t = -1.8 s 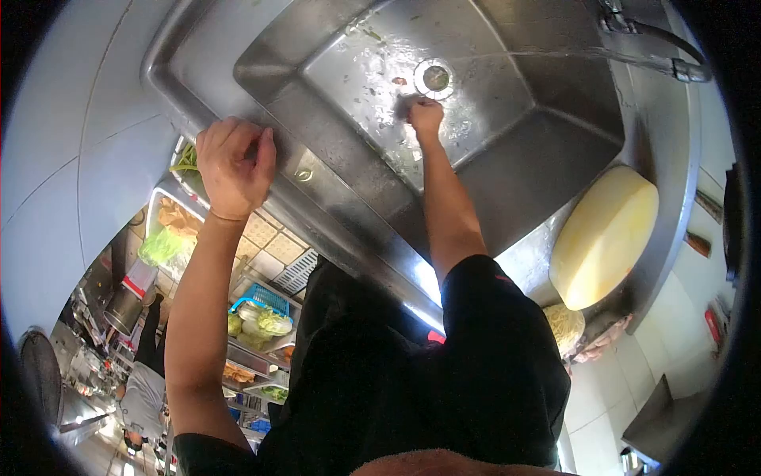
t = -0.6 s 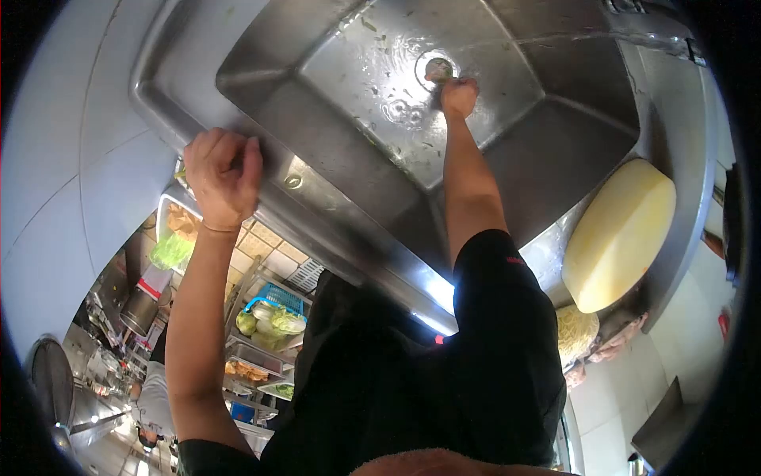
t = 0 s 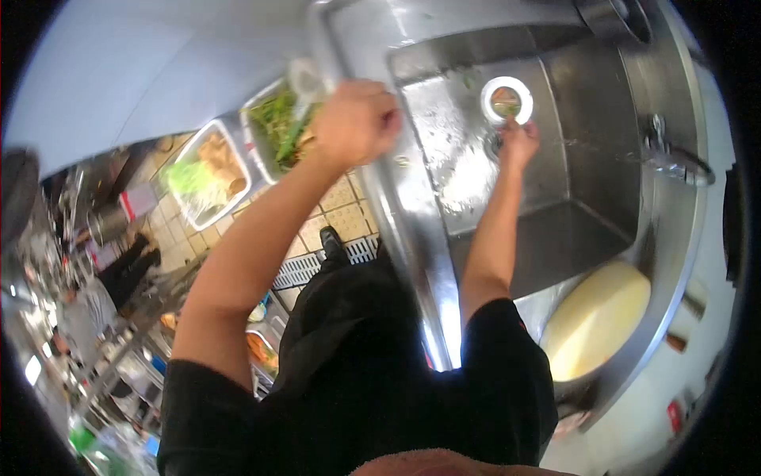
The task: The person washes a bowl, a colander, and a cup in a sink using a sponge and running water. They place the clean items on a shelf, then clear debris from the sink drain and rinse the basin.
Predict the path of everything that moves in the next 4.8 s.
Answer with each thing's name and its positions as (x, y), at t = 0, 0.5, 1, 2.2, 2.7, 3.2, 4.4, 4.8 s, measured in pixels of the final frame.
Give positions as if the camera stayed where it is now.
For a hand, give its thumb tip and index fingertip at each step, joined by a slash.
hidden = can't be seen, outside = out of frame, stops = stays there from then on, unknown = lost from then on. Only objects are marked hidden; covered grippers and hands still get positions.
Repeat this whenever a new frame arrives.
round metal sink strainer: (507, 101) (318, 53) (503, 147) stops
curved chrome faucet spout: (690, 163) (690, 163) hidden (690, 114) (696, 127) (692, 130) hidden (701, 196)
left hand: (393, 117)/(386, 115) (407, 160)/(405, 132) (413, 151)/(415, 131) (412, 155)/(410, 132) (440, 40)/outside (422, 109)/(384, 57) (440, 117)/(418, 87) (449, 119)/(419, 88)
right hand: (505, 117)/(517, 113) (356, 53)/(369, 31) (510, 158)/(514, 163) unknown

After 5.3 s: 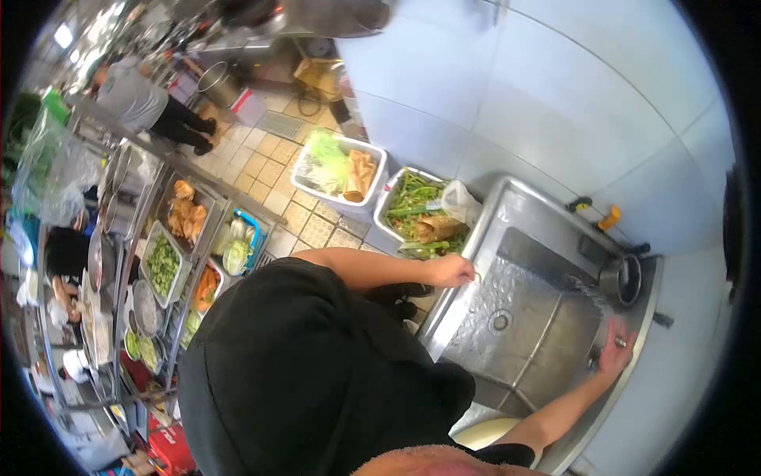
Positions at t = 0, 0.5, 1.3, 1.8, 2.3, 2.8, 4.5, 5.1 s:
curved chrome faucet spout: (620, 343) (617, 347) (616, 350) (615, 349) (613, 348) (610, 348) (610, 423) (610, 423)
left hand: (468, 283)/(471, 280) (317, 252)/(310, 245) (310, 256)/(306, 249) (323, 254)/(322, 243) (327, 255)/(326, 245) (348, 250)/(347, 241) (506, 275)/(505, 270) (506, 274)/(504, 271)
right hand: (637, 332)/(622, 326) (631, 331)/(619, 329) (623, 341)/(615, 339) (621, 341)/(615, 337) (620, 341)/(615, 336) (618, 341)/(612, 335) (469, 345)/(467, 346) (470, 330)/(465, 331)

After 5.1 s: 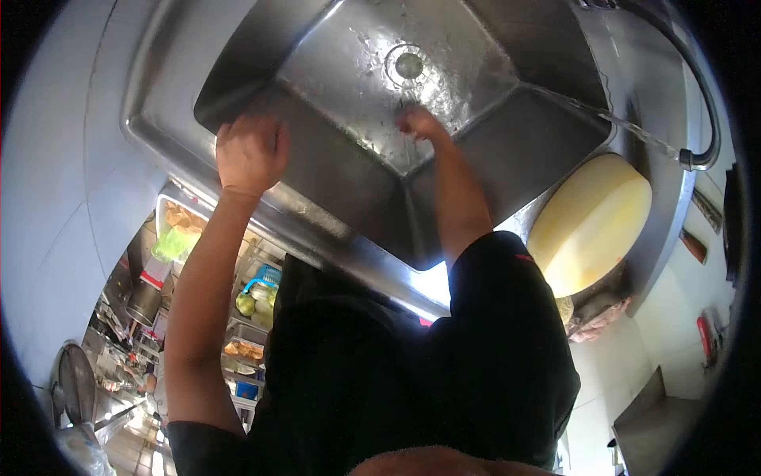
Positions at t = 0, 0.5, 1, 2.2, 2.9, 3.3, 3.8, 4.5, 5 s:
right hand: (399, 123)/(398, 128) (373, 142)/(379, 141) (371, 81)/(378, 83) (396, 77)/(397, 79) (381, 71)/(380, 67) (380, 42)/(382, 27) (320, 31)/(337, 8) (332, 90)/(329, 73) (382, 154)/(383, 153)

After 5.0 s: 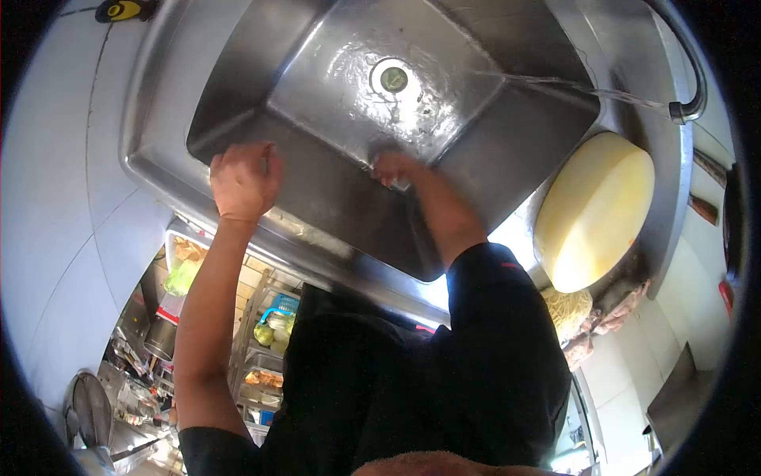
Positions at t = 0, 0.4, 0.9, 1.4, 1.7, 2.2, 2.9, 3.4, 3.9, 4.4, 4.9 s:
round metal sink strainer: (392, 79) (392, 79) (392, 79) (392, 79) (392, 79) (392, 79) (392, 79) (392, 79) (392, 79) (391, 79) (362, 65)
right hand: (379, 171)/(380, 170) (404, 110)/(402, 107) (409, 63)/(415, 59) (384, 67)/(386, 63) (392, 42)/(396, 38) (389, 126)/(392, 126) (400, 169)/(403, 165) (430, 109)/(440, 104) (421, 51)/(425, 45) (403, 87)/(418, 86) (373, 73)/(383, 68)

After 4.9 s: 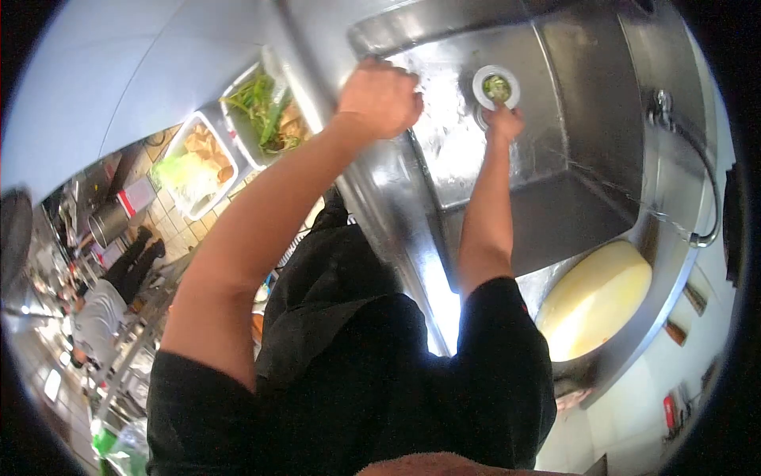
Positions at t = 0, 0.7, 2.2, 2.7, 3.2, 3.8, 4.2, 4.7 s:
round metal sink strainer: (496, 88) (274, 54) (500, 118) stops
curved chrome faucet spout: (711, 169) (711, 169) (707, 154) (698, 99) (700, 112) (703, 143) (701, 162) (706, 182)
left hand: (414, 98)/(400, 92) (389, 186)/(391, 140) (367, 61)/(335, 13) stops
right hand: (495, 99)/(502, 100) (307, 76)/(314, 69) (719, 188)/(708, 162) unknown

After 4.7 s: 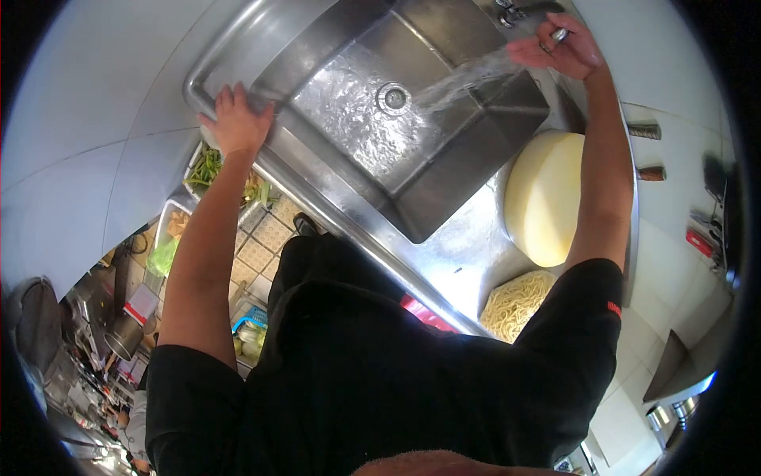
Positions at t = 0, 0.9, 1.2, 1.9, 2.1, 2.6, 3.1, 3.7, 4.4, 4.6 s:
curved chrome faucet spout: (556, 26) (552, 33) (576, 45) (573, 22) (573, 22) (573, 22) (524, 6) (523, 0) (573, 24) (567, 17)
right hand: (549, 9)/(556, 46) (552, 14)/(534, 44) (568, 39)/(566, 71) (585, 46)/(545, 42) (543, 61)/(514, 59) (555, 59)/(534, 51) outside/(513, 0) outside/(517, 4) (586, 47)/(562, 55) (497, 66)/(485, 62)

